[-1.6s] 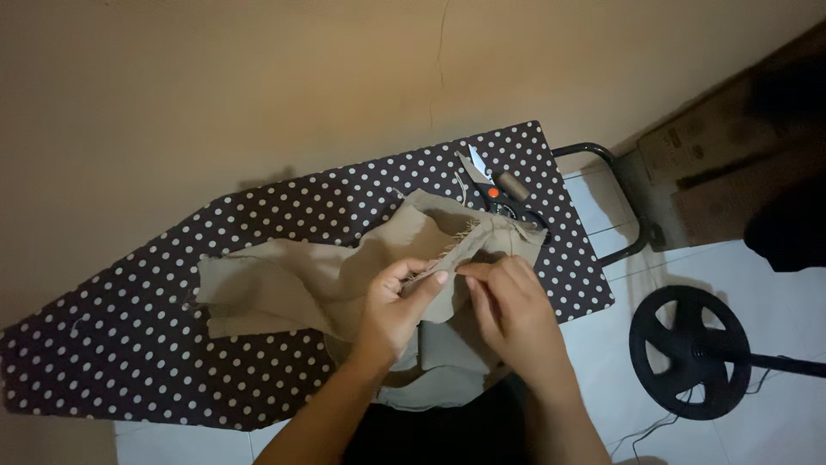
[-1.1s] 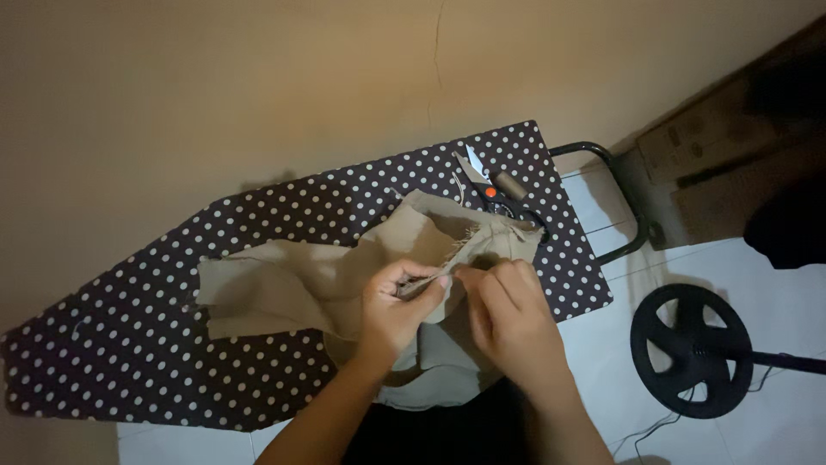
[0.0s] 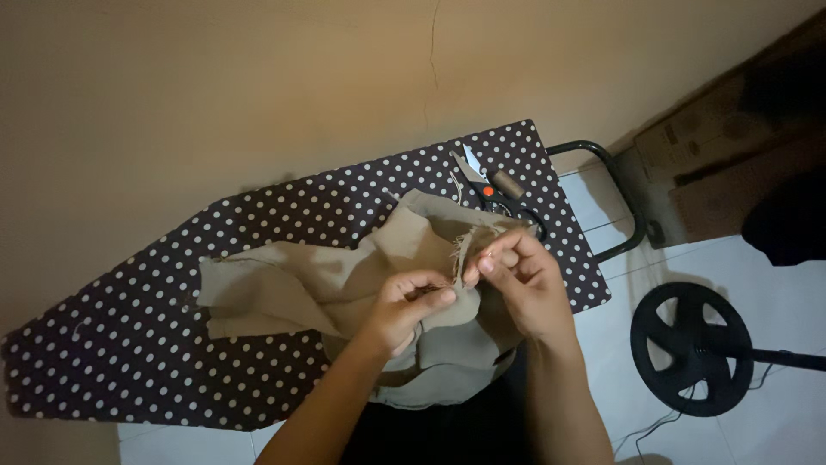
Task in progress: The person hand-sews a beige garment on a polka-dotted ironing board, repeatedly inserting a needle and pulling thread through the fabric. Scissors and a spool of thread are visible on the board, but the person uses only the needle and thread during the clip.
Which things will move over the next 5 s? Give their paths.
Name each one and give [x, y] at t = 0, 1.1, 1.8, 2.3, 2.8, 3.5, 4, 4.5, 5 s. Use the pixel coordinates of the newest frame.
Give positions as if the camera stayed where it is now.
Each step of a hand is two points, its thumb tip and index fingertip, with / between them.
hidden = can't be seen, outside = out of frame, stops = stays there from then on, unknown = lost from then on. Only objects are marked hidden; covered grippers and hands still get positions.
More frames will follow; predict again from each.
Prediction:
beige garment: [387, 282] [389, 282] [392, 281] [396, 281] [399, 285] [416, 281] [404, 283] stops
sewing needle with thread: [462, 283] [469, 276] [481, 275] [473, 285] [445, 270] [453, 337] [442, 260] [497, 274] [544, 224]
left hand: [447, 295]/[452, 293] [460, 286]/[455, 280] [464, 305]/[463, 299] [457, 304]/[463, 304] [438, 273]/[445, 271] [318, 211]/[326, 207] [373, 246]/[380, 256] [359, 236]/[363, 239] [366, 248]/[367, 252]
right hand: [487, 261]/[487, 258] [491, 277]/[497, 276] [502, 266]/[507, 262] [488, 283]/[492, 281] [457, 295]/[454, 280] [460, 344]/[459, 348] [454, 268]/[451, 254] [497, 277]/[517, 314] [534, 235]/[558, 211]

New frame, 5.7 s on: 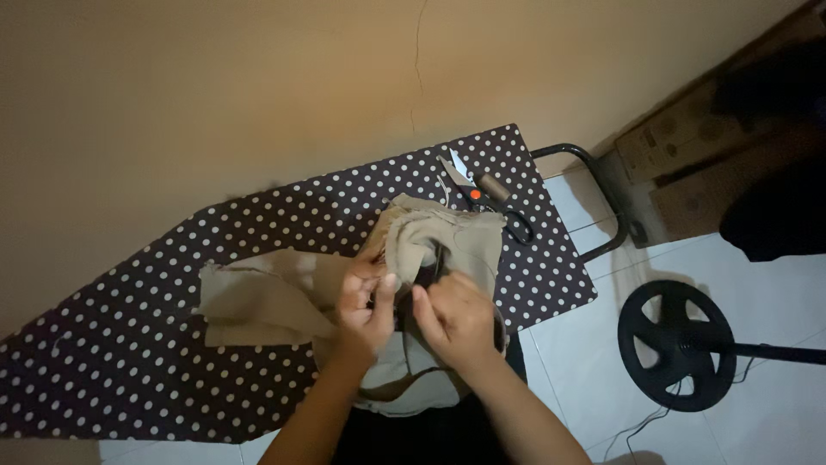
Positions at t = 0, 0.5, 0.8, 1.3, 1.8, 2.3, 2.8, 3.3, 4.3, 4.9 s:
beige garment: [398, 291] [397, 288] [395, 290] [393, 289] [404, 292] [369, 309] [369, 309] [369, 309] [369, 309] [348, 287]
sewing needle with thread: [419, 287] [470, 237] [441, 246] [474, 179] [502, 284] [483, 273] [465, 271] [467, 259] [469, 235] [468, 207]
left hand: [389, 279]/[384, 275] [389, 295]/[388, 285] [403, 310]/[403, 302] [434, 261]/[437, 247] [416, 212]/[413, 190] [422, 175]/[396, 173] [460, 250]/[460, 224] [480, 239]/[477, 225] [375, 192]/[348, 190] [381, 309]/[384, 297]
right hand: [416, 290]/[435, 313] [466, 256]/[458, 234] [435, 247]/[447, 266] [469, 181]/[483, 176] [505, 294]/[500, 289] [495, 280]/[485, 297] [465, 273]/[457, 286] [458, 266]/[447, 268] [469, 227]/[462, 247] [476, 242]/[485, 218]

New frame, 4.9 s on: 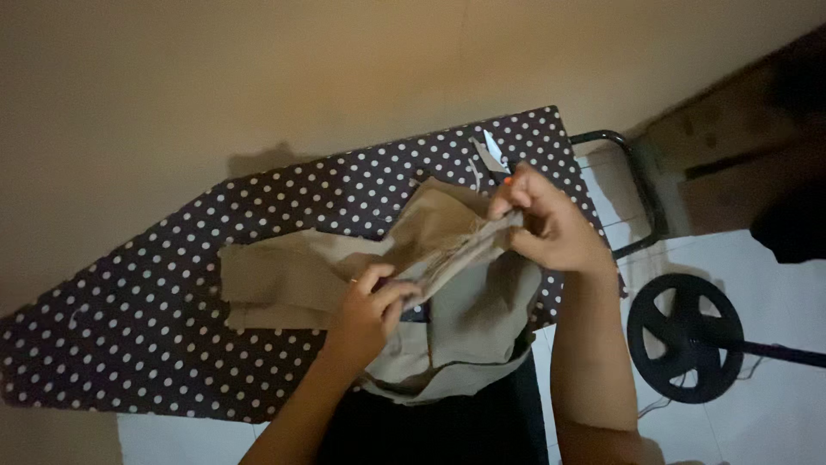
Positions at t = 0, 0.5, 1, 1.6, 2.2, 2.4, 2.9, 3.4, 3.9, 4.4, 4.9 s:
beige garment: [410, 284] [429, 295] [434, 284] [411, 303] [424, 302] [425, 302] [432, 297] [424, 283] [429, 274] [429, 275] [422, 278]
sewing needle with thread: [503, 196] [528, 201] [542, 191] [497, 236] [504, 248] [505, 252] [507, 248] [532, 240] [478, 290] [475, 292] [475, 296]
left hand: [401, 294]/[405, 282] [413, 278]/[404, 256] [361, 284]/[354, 280] [465, 289]/[451, 270] [469, 317]/[452, 303] [466, 320]/[455, 310] [454, 306]/[450, 299] [457, 289]/[462, 291] [455, 301]/[457, 298] [453, 302]/[461, 297] [458, 309]/[460, 291]
right hand: [508, 234]/[522, 209] [519, 237]/[552, 209] [536, 221]/[567, 201] [494, 273]/[518, 246] [501, 283]/[527, 260] [500, 288]/[531, 262] [495, 277]/[529, 256] [564, 232]/[546, 254] [507, 296]/[517, 287] [510, 298]/[523, 290] [503, 297]/[509, 289]

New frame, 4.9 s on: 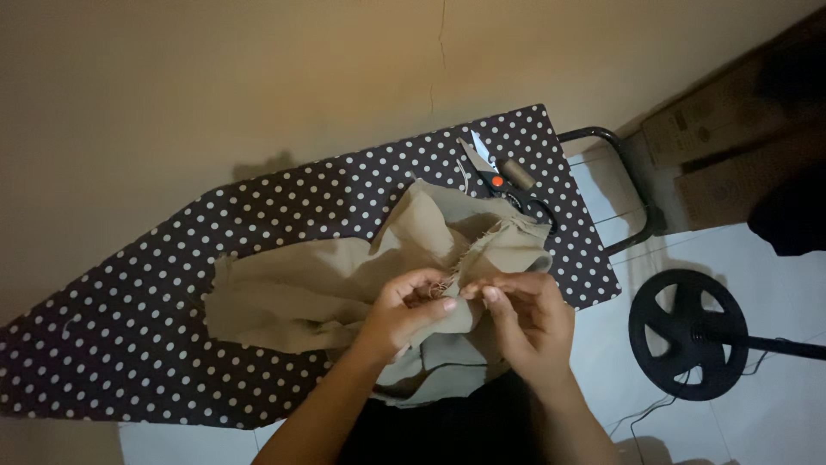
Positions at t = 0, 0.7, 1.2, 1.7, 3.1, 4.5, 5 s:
sewing needle with thread: [462, 292] [467, 291] [471, 295] [473, 288] [475, 292] [479, 271] [457, 291]
left hand: [449, 306]/[452, 288] [455, 305]/[451, 305] [457, 313]/[465, 307] [459, 304]/[457, 302] [458, 314]/[461, 311] [451, 308]/[449, 305] [443, 301]/[447, 299]
right hand: [491, 292]/[497, 284] [496, 278]/[500, 270] [497, 271]/[497, 269] [498, 283]/[501, 277] [493, 278]/[496, 277] [497, 271]/[507, 269] [476, 287]/[484, 281]

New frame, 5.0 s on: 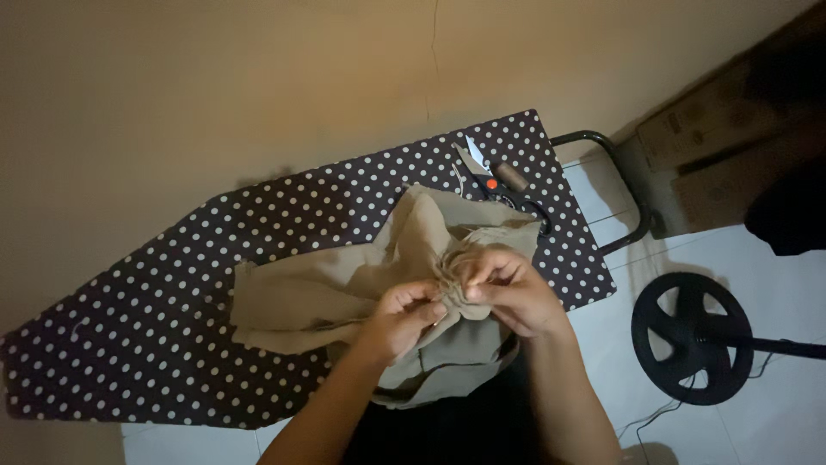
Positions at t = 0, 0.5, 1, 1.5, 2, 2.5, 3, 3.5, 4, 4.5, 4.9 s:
beige garment: [400, 282] [397, 284] [408, 285] [403, 290] [407, 283] [410, 284] [410, 283] [406, 285] [408, 284] [413, 285] [413, 292]
sewing needle with thread: [454, 294] [433, 281] [448, 288] [547, 195] [428, 267] [600, 236] [433, 256] [467, 217] [483, 186] [460, 242] [505, 300]
left hand: [441, 305]/[446, 303] [429, 282]/[431, 282] [375, 246]/[383, 246] [373, 257]/[374, 263] [400, 268]/[399, 277] [351, 249]/[358, 257] [395, 267]/[395, 275] [414, 279]/[411, 283] [439, 283]/[450, 286] [434, 256]/[447, 254] [437, 220]/[437, 208]
right hand: [473, 290]/[481, 284] [452, 304]/[440, 285] [481, 315]/[480, 308] [555, 201]/[550, 181] [436, 272]/[446, 286] [605, 220]/[607, 244] [434, 257]/[445, 275] [479, 256]/[466, 229] [487, 192]/[482, 202] [469, 262]/[464, 241] [505, 307]/[503, 304]

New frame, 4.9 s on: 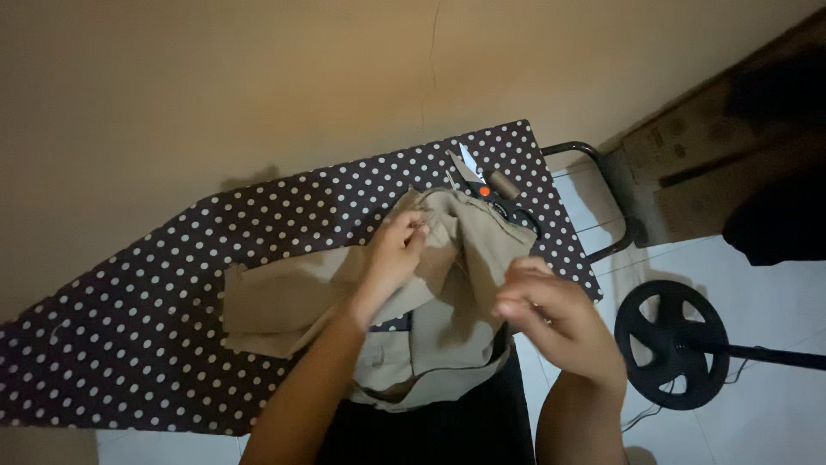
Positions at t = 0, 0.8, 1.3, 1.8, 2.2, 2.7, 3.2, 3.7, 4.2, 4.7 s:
beige garment: [407, 294] [377, 311] [377, 311] [377, 311] [377, 291] [375, 284] [377, 286] [395, 287] [420, 281] [416, 277]
sewing needle with thread: [498, 304] [484, 305] [447, 280] [462, 220] [460, 214] [456, 240] [469, 261] [483, 257] [504, 250] [462, 290]
left hand: [430, 224]/[430, 212] [371, 133]/[359, 142] [464, 252]/[446, 230] [374, 224]/[360, 228] [433, 274]/[419, 265] [425, 312]/[424, 294] [431, 327]/[415, 317] [422, 340]/[420, 311] [421, 313]/[427, 310] [420, 322]/[429, 318]
right hand: [498, 310]/[497, 308] [504, 314]/[493, 315] [456, 291]/[448, 289] [477, 214]/[458, 225] [470, 220]/[469, 223] [465, 289]/[465, 258] [468, 302]/[489, 275] [471, 297]/[503, 274] [536, 252]/[511, 267] [477, 307]/[485, 294]

